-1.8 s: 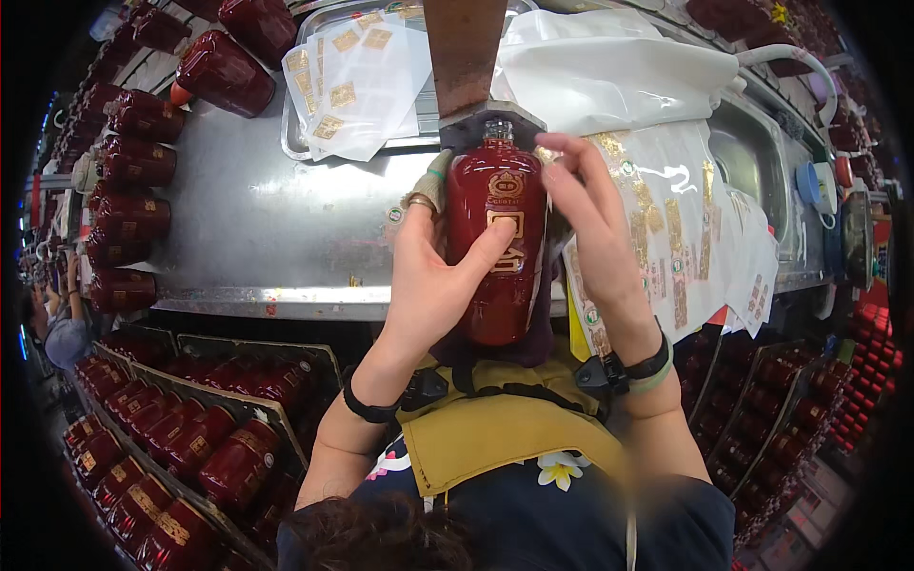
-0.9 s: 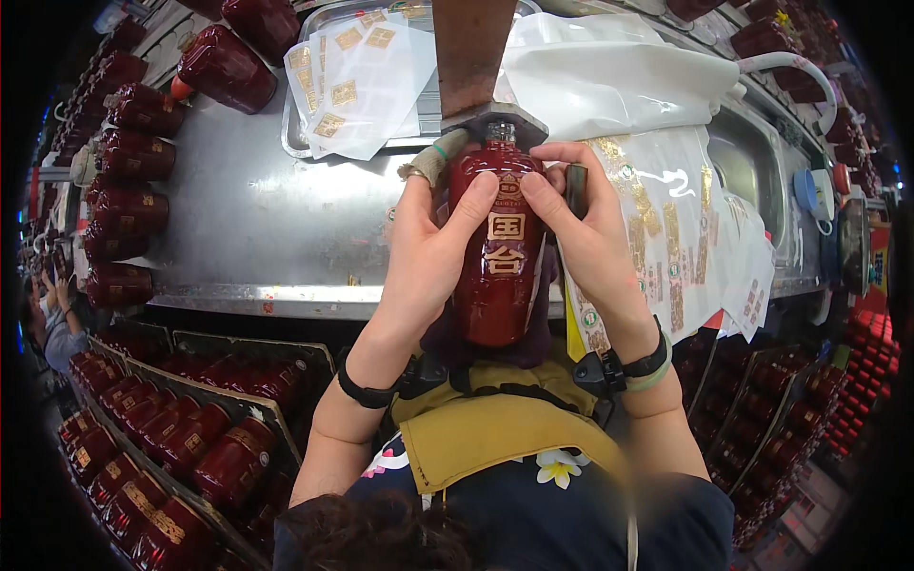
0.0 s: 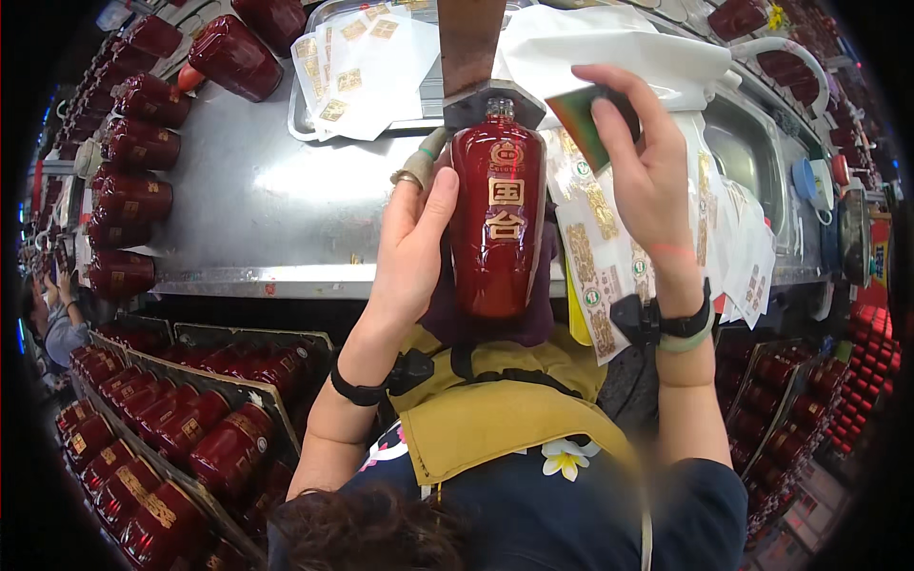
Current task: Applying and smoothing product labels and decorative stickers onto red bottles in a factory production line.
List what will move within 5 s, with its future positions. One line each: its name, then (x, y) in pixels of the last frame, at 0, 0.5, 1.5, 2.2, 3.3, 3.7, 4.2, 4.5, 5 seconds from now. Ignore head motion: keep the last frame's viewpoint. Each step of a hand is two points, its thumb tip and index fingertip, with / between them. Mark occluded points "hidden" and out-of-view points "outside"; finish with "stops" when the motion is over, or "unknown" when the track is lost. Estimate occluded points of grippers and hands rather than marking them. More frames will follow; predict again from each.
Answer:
red glass bottle with gold lettering: (497, 214) (496, 210) (496, 213) (495, 210) (494, 209) (494, 209) (501, 213) (507, 216) (506, 231)
dark green squeegee: (590, 123) (567, 208) hidden (611, 169) (463, 270) (486, 188) (666, 184) hidden hidden
left hand: (441, 165)/(454, 138) (486, 207)/(459, 152) (356, 196)/(419, 157) (515, 283)/(502, 213) (359, 164)/(378, 133) (382, 175)/(407, 134) (448, 228)/(440, 160) (427, 230)/(436, 156) (401, 216)/(410, 162)
right hand: (582, 111)/(573, 82) (513, 212)/(541, 150) (505, 237)/(478, 234) (624, 167)/(635, 146) (508, 287)/(472, 293) (529, 220)/(506, 216) (641, 168)/(657, 161) (713, 157)/(710, 152) (714, 131)/(709, 131)

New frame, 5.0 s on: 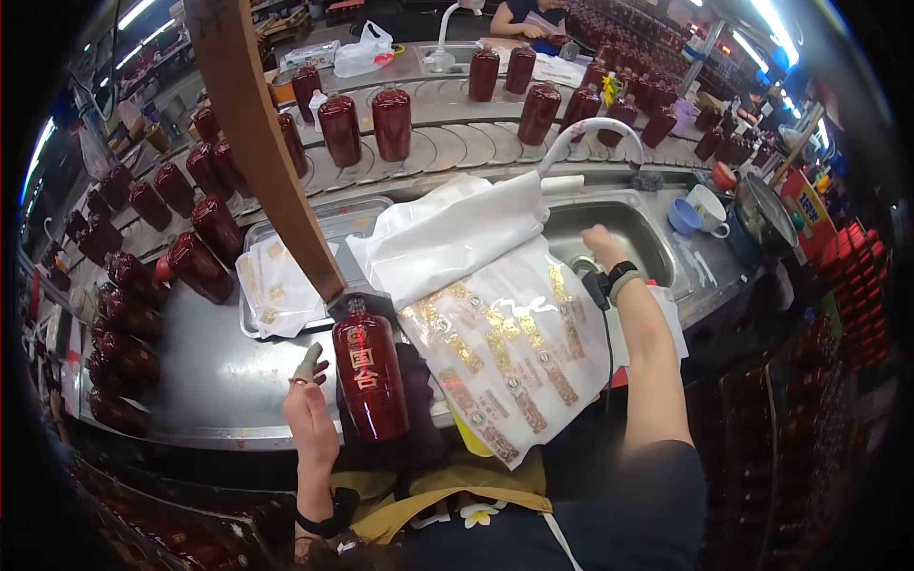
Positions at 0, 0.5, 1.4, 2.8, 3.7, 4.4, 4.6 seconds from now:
dark green squeegee: hidden hidden (529, 256) (447, 390) (444, 379) stops
gold band decal with round green emblem: (566, 310) (560, 299) (431, 290) (374, 410) (373, 399) stops
left hand: (307, 380)/(315, 348) (297, 373)/(307, 336) (422, 311)/(413, 280) (353, 415)/(345, 379) (349, 396)/(342, 370) stops
right hand: (580, 232)/(576, 234) (554, 277)/(566, 268) (476, 253)/(473, 246) (411, 401)/(421, 394) (411, 384)/(419, 382) stops

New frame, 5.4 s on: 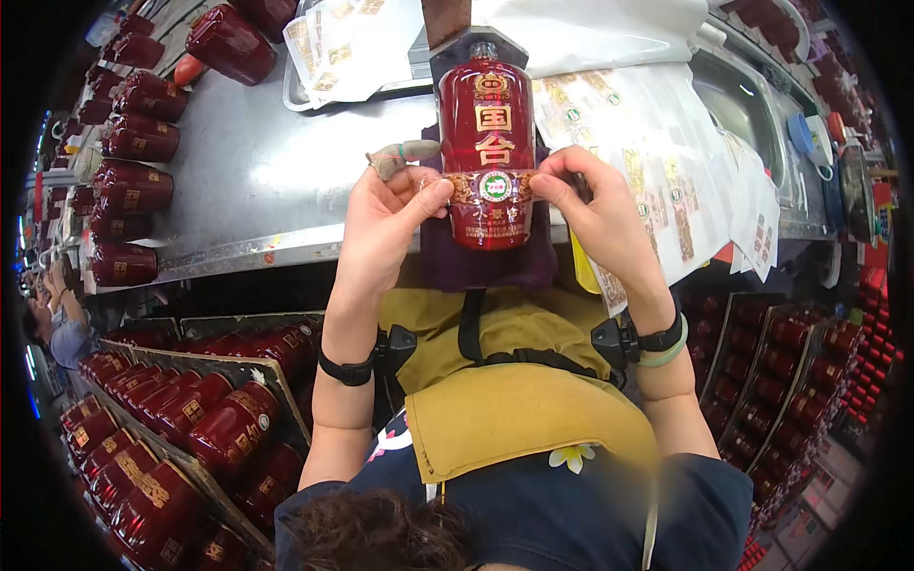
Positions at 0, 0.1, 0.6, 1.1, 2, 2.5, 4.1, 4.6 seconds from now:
dark green squeegee: (580, 186) (581, 186) (583, 185) (582, 186) (552, 123) (572, 179) (563, 175) (588, 187)
left hand: (446, 184)/(432, 150) (446, 185)/(433, 149) (440, 181)/(430, 147) (446, 185)/(431, 148) (432, 178)/(425, 144) (476, 202)/(441, 130) (445, 181)/(435, 148) (428, 188)/(393, 143)
right hand: (532, 180)/(539, 181) (531, 182)/(540, 182) (533, 183)/(541, 181) (532, 183)/(539, 183) (560, 124)/(530, 102) (517, 197)/(532, 139) (494, 184)/(540, 128) (509, 219)/(555, 135)

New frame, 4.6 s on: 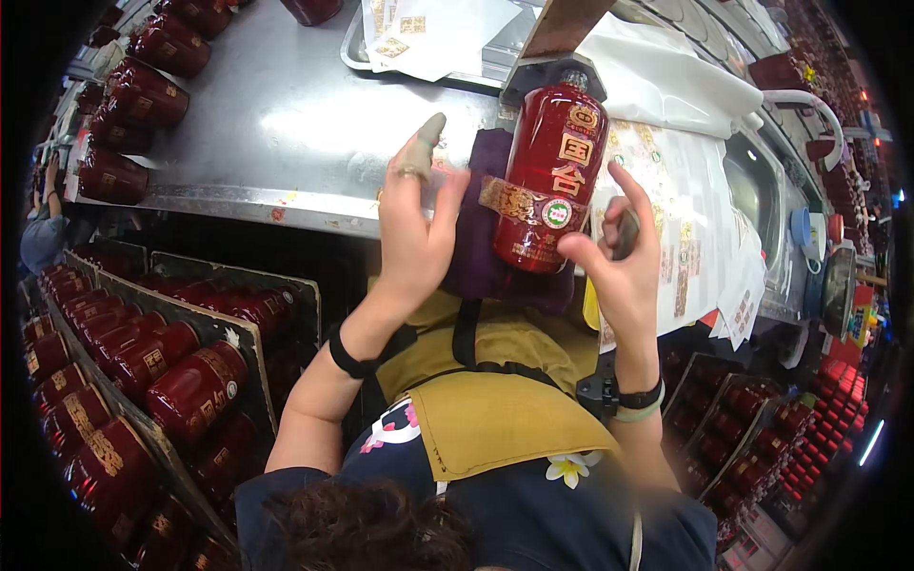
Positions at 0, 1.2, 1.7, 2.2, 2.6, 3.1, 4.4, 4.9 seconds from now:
dark green squeegee: (624, 233) (608, 251) (609, 225) (601, 224) (608, 218) (607, 225) (589, 239) (569, 231)
gold band decal with round green emblem: (550, 211) (555, 197) (537, 209) (533, 210) (533, 206) (529, 207) (523, 205) (529, 211)
left hand: (474, 189)/(452, 133) (540, 292)/(505, 184) (528, 265)/(514, 180) (518, 255)/(518, 184) (545, 273)/(582, 216) (519, 245)/(497, 143) (517, 266)/(484, 141) (519, 254)/(512, 156)
right hand: (547, 243)/(604, 175) (537, 259)/(606, 170) (567, 210)/(589, 164) (560, 214)/(578, 165) (619, 200)/(612, 169) (613, 210)/(619, 194) (594, 224)/(602, 203) (566, 209)/(580, 199)

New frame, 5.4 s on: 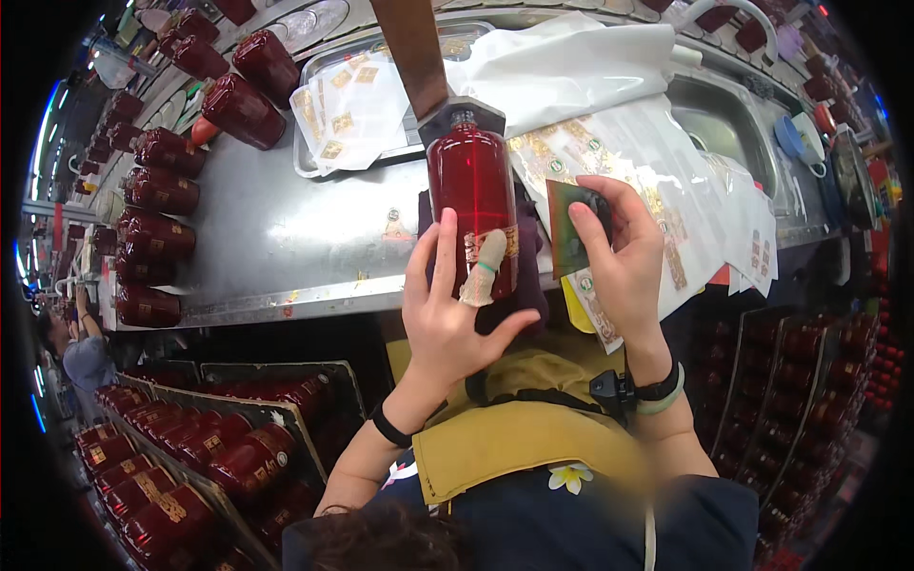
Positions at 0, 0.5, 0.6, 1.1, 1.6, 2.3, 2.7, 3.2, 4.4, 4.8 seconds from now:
dark green squeegee: (576, 224) (582, 219) (583, 219) (577, 208) (521, 252) (501, 244) (567, 252) (491, 323) (468, 333) (481, 223)
gold band decal with round green emblem: (484, 244) (480, 243) (480, 242) (483, 237) (481, 233) (486, 235) (483, 233) (485, 232) (468, 237) (451, 240)
left hand: (523, 303)/(491, 233) (479, 291)/(437, 228) (483, 290)/(440, 227) (469, 288)/(434, 225) (494, 306)/(460, 255) (495, 311)/(431, 250) (510, 315)/(500, 263) (476, 302)/(449, 263) (475, 286)/(434, 230) (464, 286)/(431, 232)
right hand: (574, 206)/(579, 182) (583, 211)/(593, 171) (583, 213)/(597, 169) (581, 210)/(585, 180) (547, 259)/(537, 248) (533, 270)/(514, 258) (566, 246)/(585, 210) (530, 324)/(510, 313) (505, 286)/(492, 287) (506, 262)/(494, 258)

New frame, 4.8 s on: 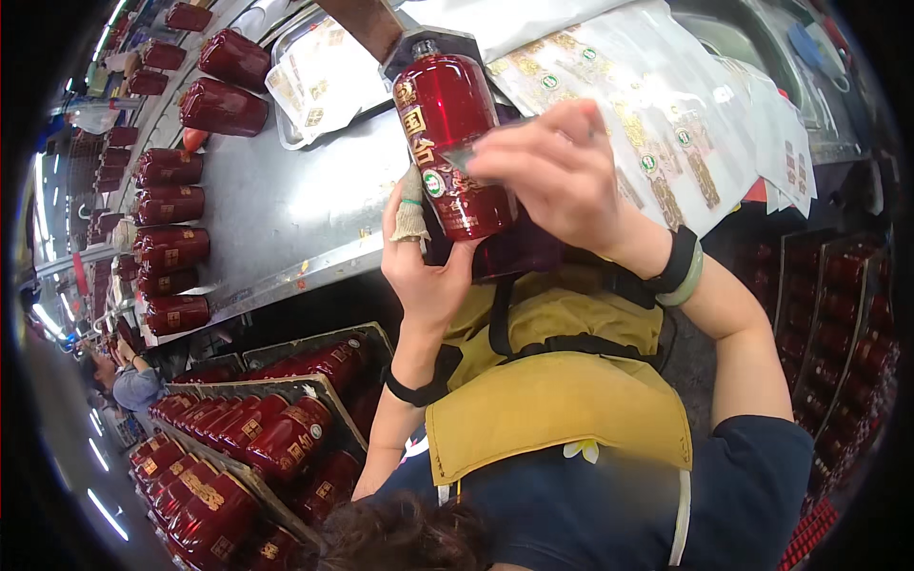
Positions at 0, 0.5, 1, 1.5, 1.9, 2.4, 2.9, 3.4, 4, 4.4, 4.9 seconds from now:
dark green squeegee: (461, 156) (530, 115) (453, 220) (472, 140) (538, 99) (468, 104) (461, 180) (451, 234) (472, 232) (484, 231) (481, 272)
gold band decal with round green emblem: (446, 181) (478, 173) (471, 175) (484, 178) (451, 182) (453, 183) (448, 178) (472, 176) (452, 178) (462, 175) (473, 171)
left hand: (470, 227)/(420, 177) (492, 221)/(430, 162) (481, 225)/(423, 168) (509, 224)/(449, 154) (486, 225)/(482, 158) (477, 217)/(412, 159) (480, 215)/(398, 153) (489, 223)/(405, 160) (488, 226)/(410, 160) (474, 221)/(414, 160) (488, 218)/(415, 154)
right hand: (500, 194)/(480, 191) (531, 122)/(534, 101) (502, 212)/(485, 209) (510, 159)/(502, 149) (528, 104)/(534, 78) (493, 144)/(479, 135) (492, 193)/(476, 192) (492, 201)/(482, 200) (475, 189)/(462, 186) (511, 235)/(504, 228) (512, 263)/(492, 256)

